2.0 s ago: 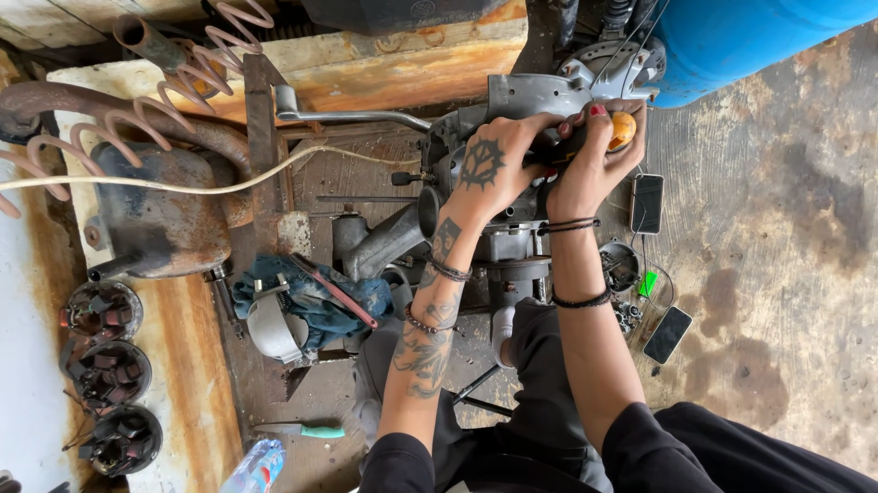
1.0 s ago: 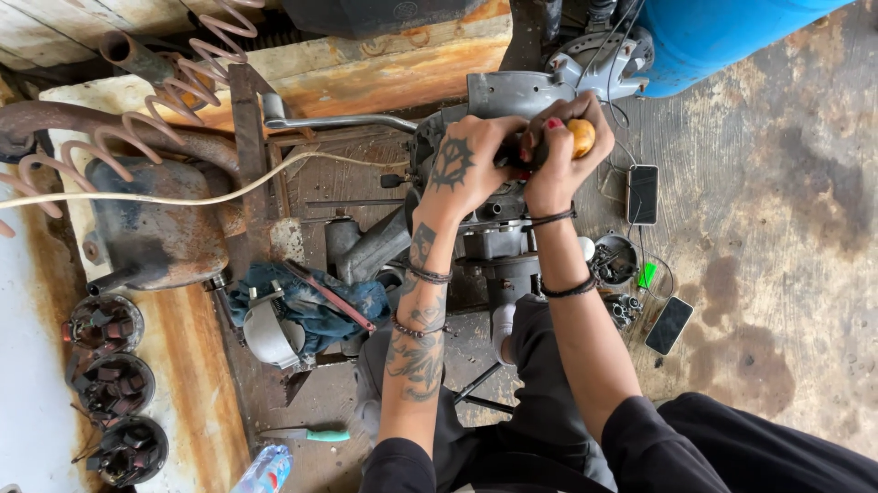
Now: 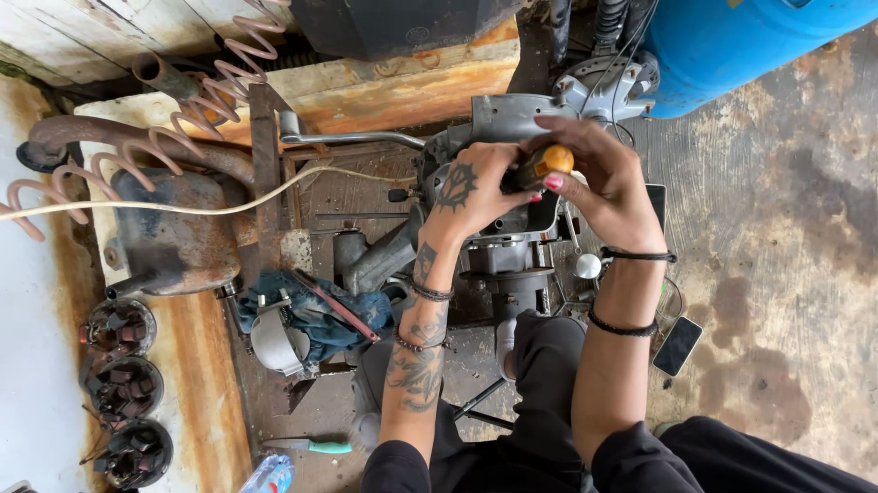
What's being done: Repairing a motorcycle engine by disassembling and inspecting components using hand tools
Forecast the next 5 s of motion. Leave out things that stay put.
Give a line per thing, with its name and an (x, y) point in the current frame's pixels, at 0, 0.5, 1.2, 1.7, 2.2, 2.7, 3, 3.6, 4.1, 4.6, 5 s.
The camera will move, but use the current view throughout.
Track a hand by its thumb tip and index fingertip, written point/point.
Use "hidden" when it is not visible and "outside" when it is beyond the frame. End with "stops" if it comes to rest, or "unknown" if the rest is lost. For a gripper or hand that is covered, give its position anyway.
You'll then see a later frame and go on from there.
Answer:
left hand: (534, 188)/(532, 149) (526, 176)/(516, 134) (533, 181)/(541, 135) (534, 179)/(534, 136) (537, 180)/(535, 135) (540, 181)/(533, 136) (539, 180)/(535, 139) (532, 178)/(526, 136) (518, 183)/(520, 148) (523, 182)/(518, 143) (525, 183)/(521, 152)
right hand: (542, 174)/(537, 133) (549, 141)/(545, 111) (535, 141)/(565, 122) (541, 137)/(553, 117) (547, 136)/(552, 114) (545, 142)/(551, 124) (558, 137)/(577, 112) (538, 145)/(550, 115) (532, 150)/(540, 122) (539, 149)/(542, 128) (539, 143)/(542, 123)

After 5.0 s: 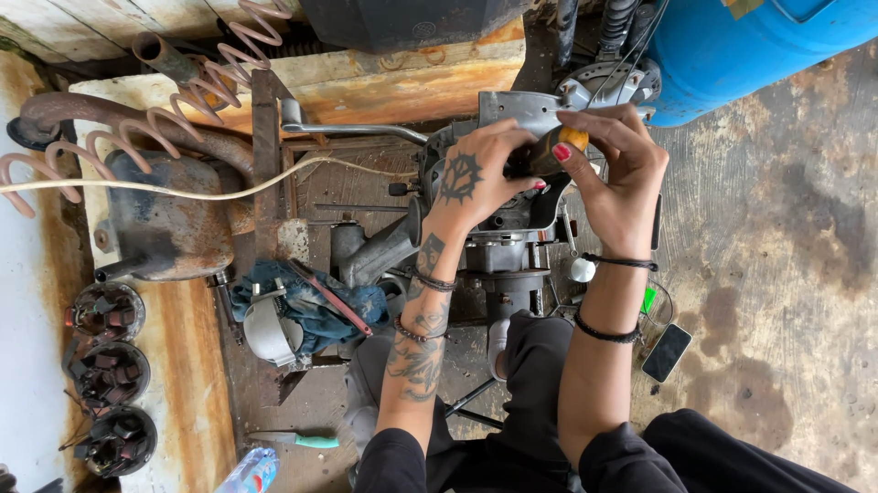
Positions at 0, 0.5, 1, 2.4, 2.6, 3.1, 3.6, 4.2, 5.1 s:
left hand: (534, 179)/(532, 148) (530, 177)/(548, 137) (533, 173)/(544, 131) (540, 183)/(541, 140) (538, 185)/(541, 145) (527, 181)/(536, 146) (530, 178)/(536, 141) (532, 182)/(529, 131) (527, 181)/(534, 140)
right hand: (554, 138)/(558, 117) (556, 136)/(591, 124) (546, 133)/(575, 115) (542, 159)/(548, 122) (545, 151)/(559, 112) (546, 153)/(551, 131) (557, 151)/(563, 123) (542, 159)/(545, 128) (554, 142)/(557, 121)

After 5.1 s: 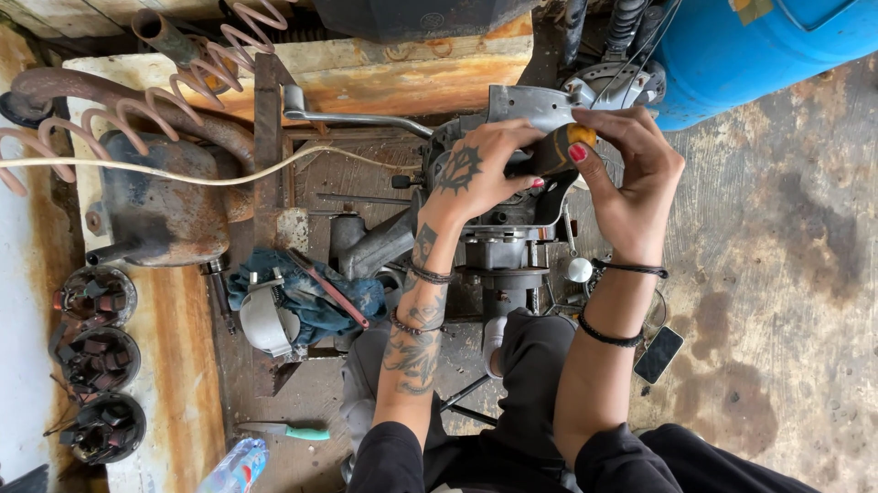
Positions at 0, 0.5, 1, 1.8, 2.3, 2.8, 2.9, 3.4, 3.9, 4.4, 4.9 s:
black and orange screwdriver: (556, 149) (555, 150) (556, 150) (558, 148) (567, 152) stops
left hand: (533, 178)/(542, 137) (537, 180)/(543, 132) (536, 180)/(541, 133) (536, 175)/(544, 135) (535, 172)/(557, 136) stops
right hand: (566, 139)/(570, 117) (566, 141)/(572, 117) (566, 144)/(573, 121) (561, 139)/(586, 120) (566, 133)/(610, 124) (569, 131)/(613, 126) (569, 131)/(613, 126) (570, 131)/(615, 127) stops

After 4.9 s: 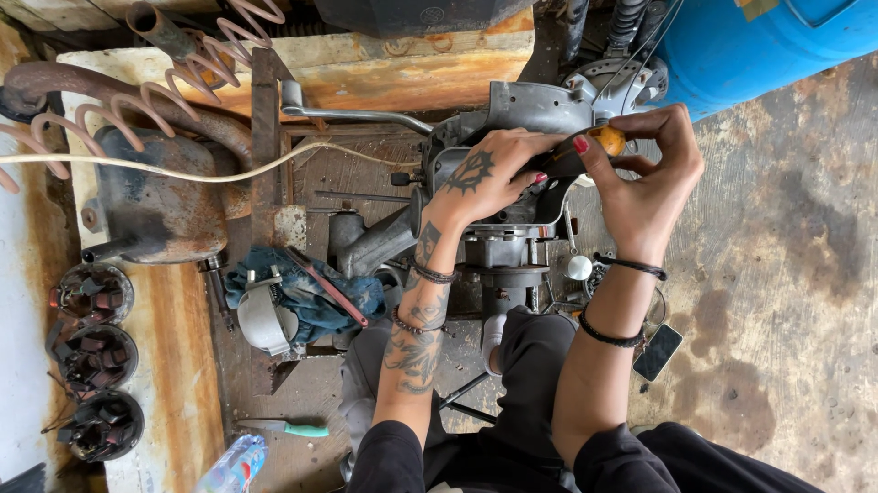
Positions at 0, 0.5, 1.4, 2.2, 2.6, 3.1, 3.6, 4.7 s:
left hand: (540, 171)/(562, 137) (542, 167)/(568, 132) (540, 171)/(570, 134) (541, 179)/(562, 140) (542, 180)/(561, 143) (537, 181)/(545, 148) (535, 179)/(552, 134) (528, 180)/(559, 135)
right hand: (578, 128)/(616, 126) (581, 127)/(621, 127) (578, 131)/(622, 127) (571, 137)/(621, 125) (573, 146)/(625, 133) (571, 169)/(576, 116) (583, 159)/(588, 108) (573, 142)/(596, 115)

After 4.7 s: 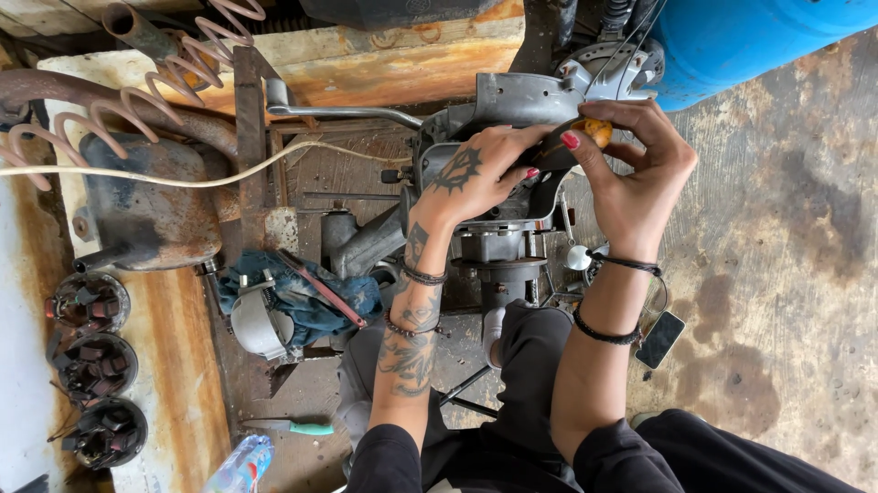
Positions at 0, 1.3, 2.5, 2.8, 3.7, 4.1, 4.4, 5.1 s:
black and orange screwdriver: (562, 147) (560, 155) (541, 129) (540, 131) (551, 133) (559, 127) (557, 131) (555, 136)
left hand: (521, 174)/(550, 126) (520, 182)/(553, 130) (473, 152)/(483, 123) (458, 147)/(458, 116) (451, 140)/(461, 139) stops
right hand: (564, 136)/(587, 107) (552, 149)/(590, 131) (560, 106)/(554, 97) (565, 106)/(588, 58) (583, 87)/(594, 93) (628, 98)/(592, 82) (575, 90)/(593, 95) (587, 99)/(596, 104)

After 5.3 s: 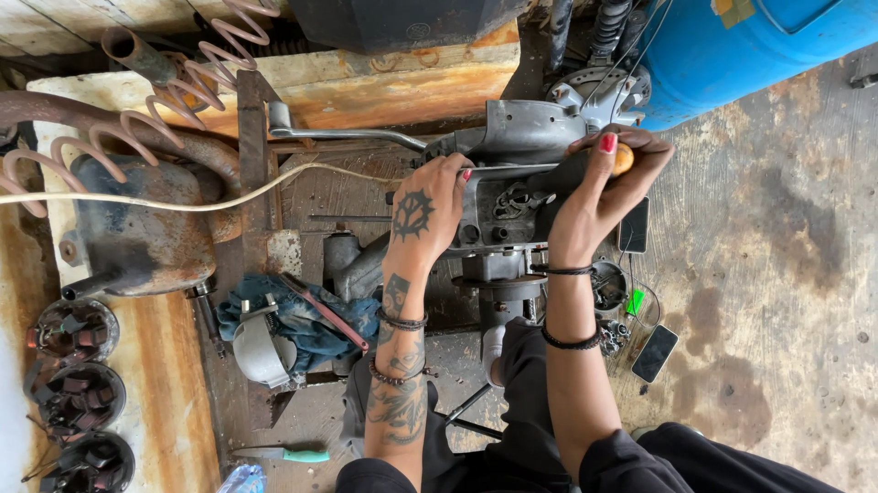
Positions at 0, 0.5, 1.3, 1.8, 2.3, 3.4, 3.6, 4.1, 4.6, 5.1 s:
black and orange screwdriver: (576, 171) (571, 169) (559, 165) (563, 159) (562, 161) (584, 161) (589, 162) (578, 161) stops
right hand: (616, 135)/(620, 141) (608, 135)/(612, 142) (597, 125)/(584, 121) (613, 123)/(600, 119) (591, 126)/(592, 124) (564, 128)/(607, 105) (565, 128)/(609, 104) (554, 129)/(594, 106) (547, 129)/(586, 107) (550, 127)/(586, 108)

